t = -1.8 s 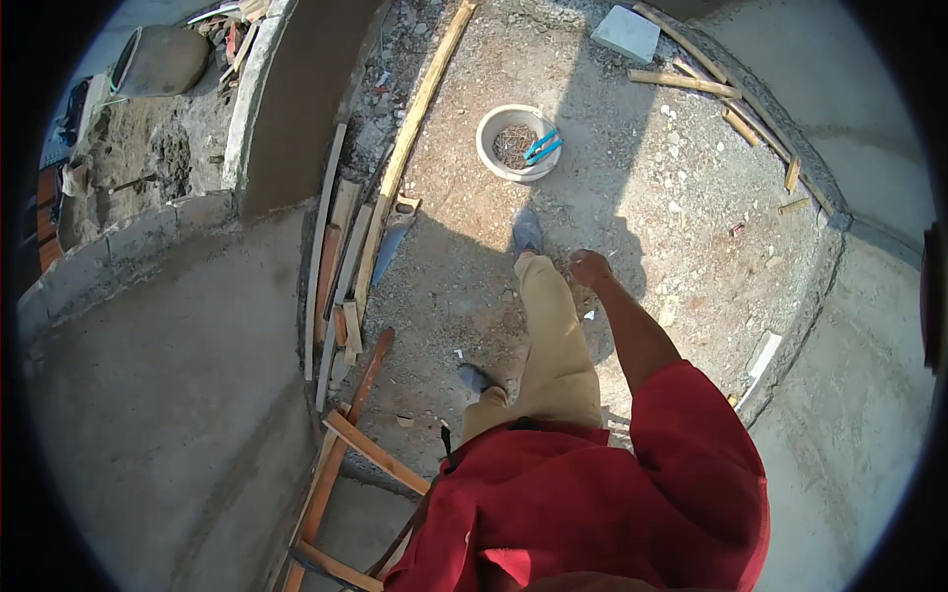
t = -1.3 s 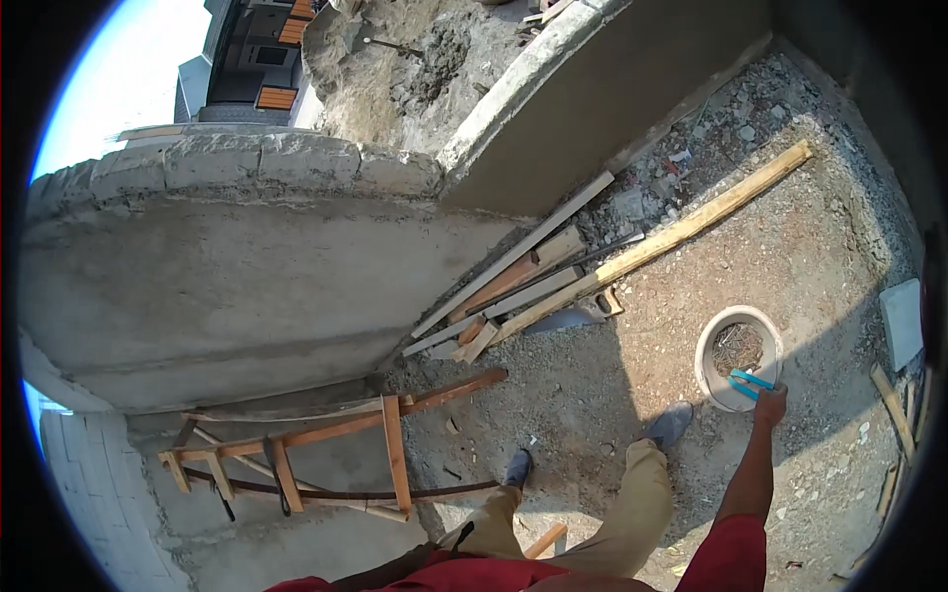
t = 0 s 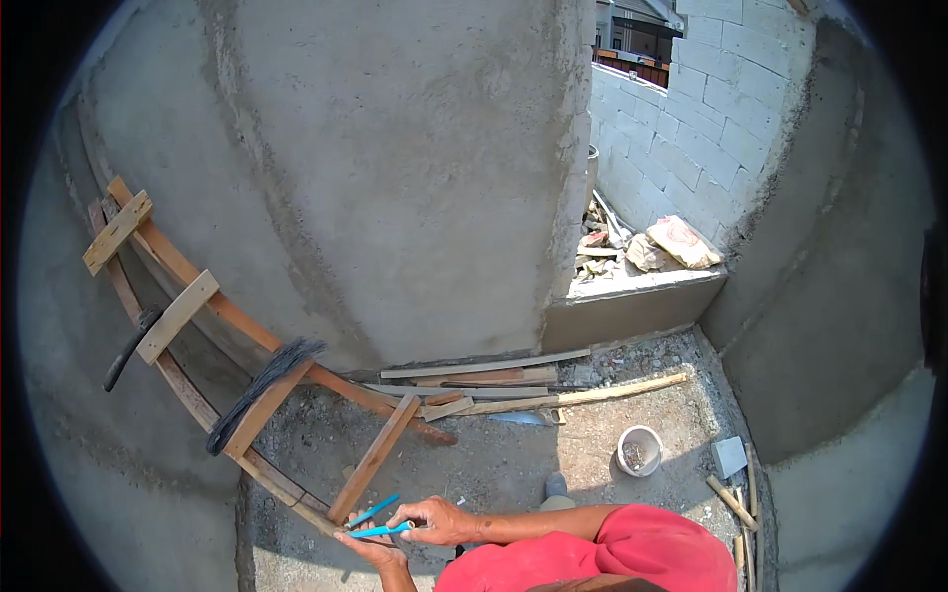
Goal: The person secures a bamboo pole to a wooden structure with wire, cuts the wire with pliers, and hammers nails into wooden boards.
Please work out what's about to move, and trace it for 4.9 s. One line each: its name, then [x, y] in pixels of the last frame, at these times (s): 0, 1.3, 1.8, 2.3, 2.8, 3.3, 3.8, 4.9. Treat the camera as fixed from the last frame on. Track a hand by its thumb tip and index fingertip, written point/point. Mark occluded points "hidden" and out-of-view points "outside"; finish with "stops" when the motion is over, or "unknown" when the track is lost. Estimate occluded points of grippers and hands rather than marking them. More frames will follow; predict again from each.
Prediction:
blue-handled pliers: [379, 522] [206, 569] hidden hidden hidden hidden hidden hidden
left hand: [336, 537]/[354, 516] outside/[228, 591] outside unknown
right hand: [406, 534]/[393, 521] [232, 569]/[214, 562] unknown

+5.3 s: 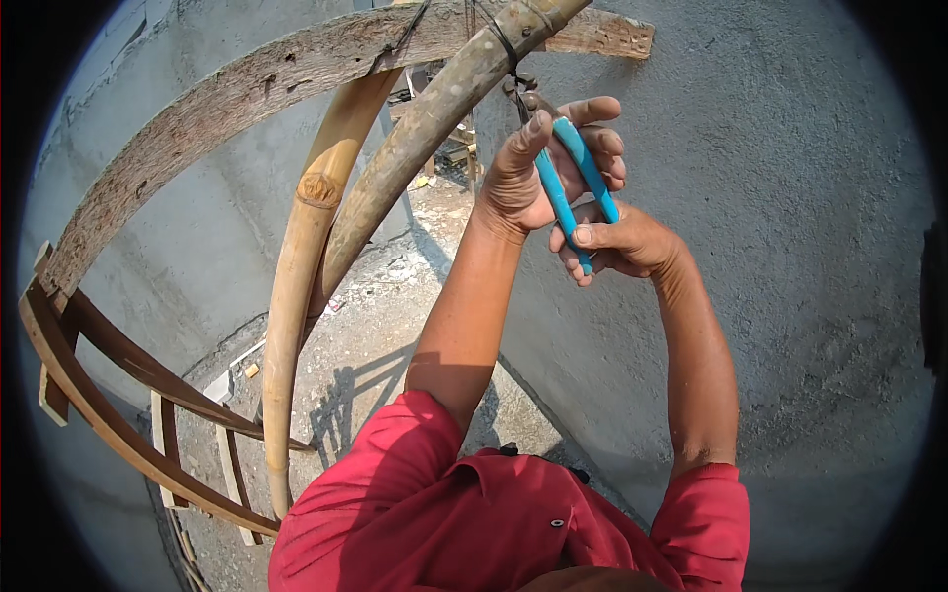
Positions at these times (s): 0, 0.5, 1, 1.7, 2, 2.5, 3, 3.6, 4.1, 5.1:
blue-handled pliers: [564, 169] [618, 118] [605, 136] [614, 85] [620, 75] [607, 152] [647, 110] [640, 93] [607, 150] [595, 157]
left hand: [517, 111]/[598, 108] [588, 64]/[617, 87] [459, 84]/[509, 60] [435, 81]/[472, 57] [442, 60]/[485, 51] [519, 110]/[612, 75] [603, 53]/[608, 74] [586, 49]/[615, 63] [541, 111]/[604, 112] [545, 110]/[604, 125]
right hand: [575, 238]/[566, 244] [692, 166]/[683, 102] [656, 208]/[643, 127] [681, 108]/[657, 60] [692, 91]/[657, 49] [639, 200]/[619, 212] [683, 162]/[696, 117] [724, 133]/[703, 87] [646, 215]/[640, 220] [631, 235]/[619, 230]

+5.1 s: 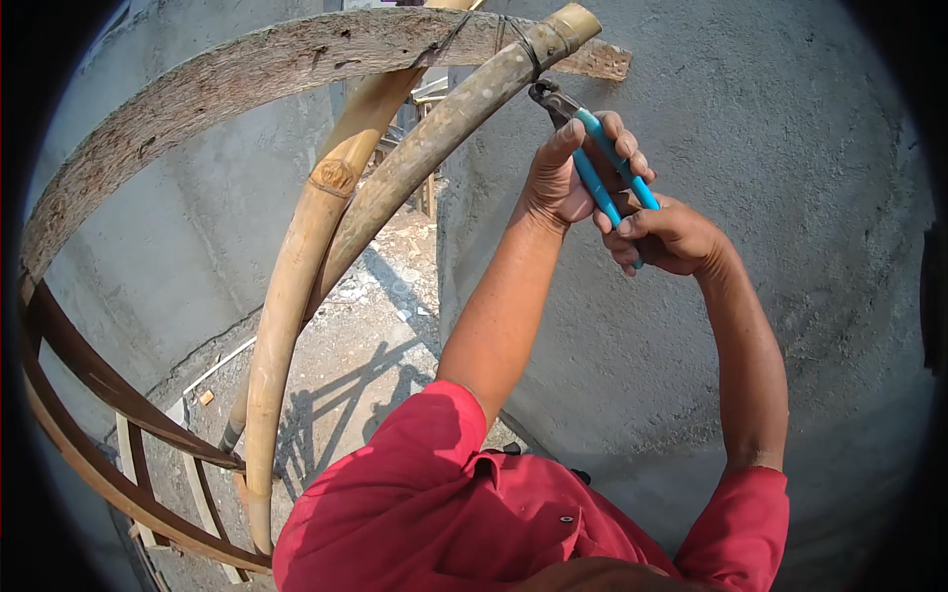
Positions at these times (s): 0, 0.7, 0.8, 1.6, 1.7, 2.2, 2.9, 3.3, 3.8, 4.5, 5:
blue-handled pliers: [595, 161] [616, 150] [612, 153] [596, 224] [585, 250] [526, 350] [459, 557] outside outside outside [345, 582]
left hand: [562, 119]/[607, 135] [617, 99]/[631, 119] [613, 105]/[631, 122] [581, 166]/[593, 179] [555, 216]/[563, 222] [440, 453]/[442, 453] outside outside outside outside outside
right hand: [623, 228]/[609, 226] [660, 213]/[666, 179] [654, 217]/[661, 184] [610, 286]/[566, 267] [597, 317]/[563, 288] [556, 396]/[533, 366] [531, 553]/[512, 554] outside [539, 590]/outside outside [359, 586]/[352, 584]

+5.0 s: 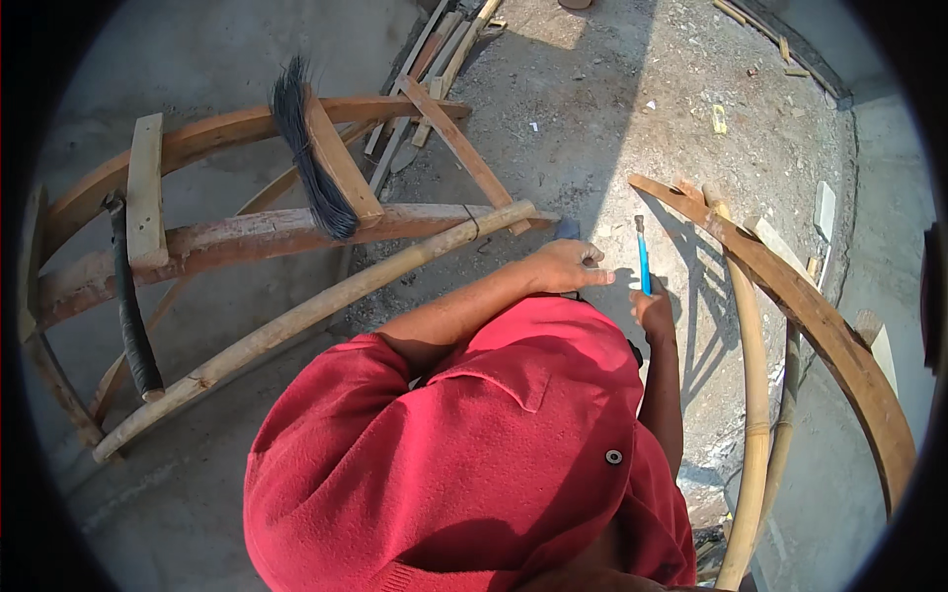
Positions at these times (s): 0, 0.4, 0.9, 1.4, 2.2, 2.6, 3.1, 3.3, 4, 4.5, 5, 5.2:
blue-handled pliers: [643, 259] [652, 182] [645, 73] [669, 40] outside outside stops
left hand: [611, 281]/[595, 261] [594, 166]/[574, 157] [529, 107]/[520, 123] [522, 101]/[510, 110] outside/[505, 11] unknown
right hand: [635, 291]/[639, 278] [653, 200]/[653, 209] [649, 78]/[642, 72] [673, 46]/[674, 53] outside outside outside [575, 2]/[574, 2] [566, 2]/[568, 2] [567, 7]/[572, 9] outside outside

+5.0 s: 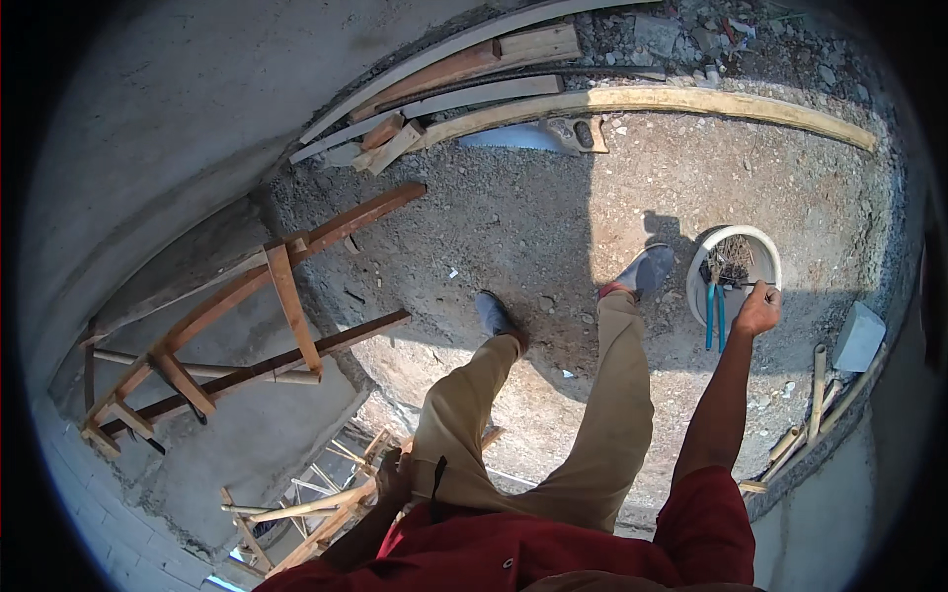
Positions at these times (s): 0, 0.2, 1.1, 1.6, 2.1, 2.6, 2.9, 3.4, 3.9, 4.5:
long cement-stained wooden board: [444, 49] [444, 49] [444, 49] [444, 49] [444, 49] [450, 53] [437, 68] [403, 143] [423, 180] [327, 217]
left hand: [408, 453]/[401, 448] [430, 406]/[435, 402] [298, 363]/[309, 385] [433, 415]/[441, 426] [428, 408]/[437, 418] [436, 411]/[444, 422] [450, 415]/[458, 425] [415, 356]/[427, 355] [224, 238]/[244, 226] [207, 227]/[232, 217]
right hand: [762, 283]/[758, 289] [729, 298]/[731, 308] [397, 335]/[404, 328] [518, 104]/[518, 83] [525, 95]/[513, 72] [472, 49]/[465, 31] [458, 57]/[456, 43] [437, 148]/[461, 146] [549, 243]/[554, 195] [619, 217]/[605, 169]

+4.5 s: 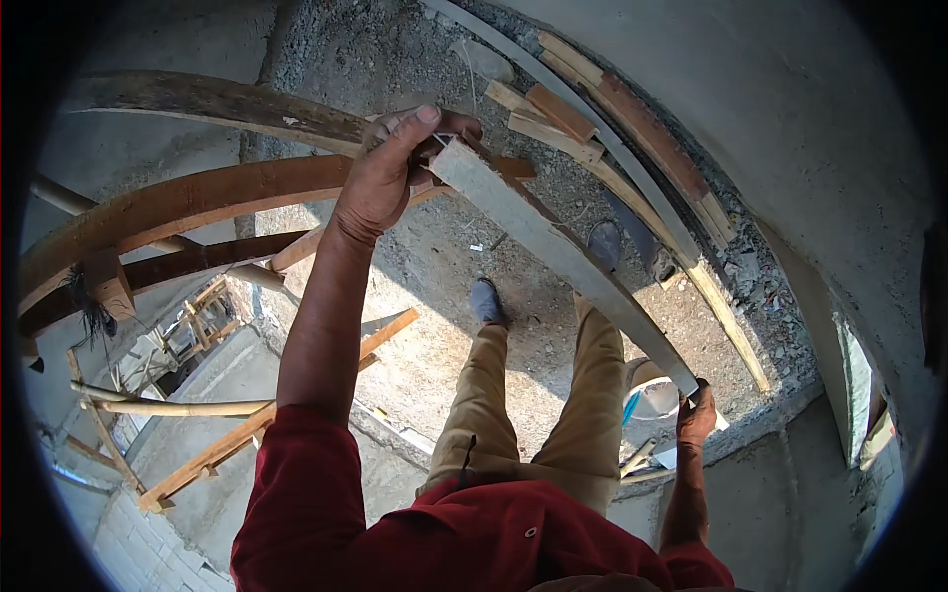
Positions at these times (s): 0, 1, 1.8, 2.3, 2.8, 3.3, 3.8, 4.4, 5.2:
long cement-stained wooden board: [570, 259] [295, 509] [292, 557] [290, 529] [259, 501] [229, 499] [224, 469] [224, 487] [213, 442]
right hand: [684, 396]/[699, 379] [599, 427]/[620, 407] outside/[232, 563] [248, 578]/[239, 586] [398, 503]/[398, 468] [579, 438]/[592, 424] [242, 423]/[240, 394] unknown

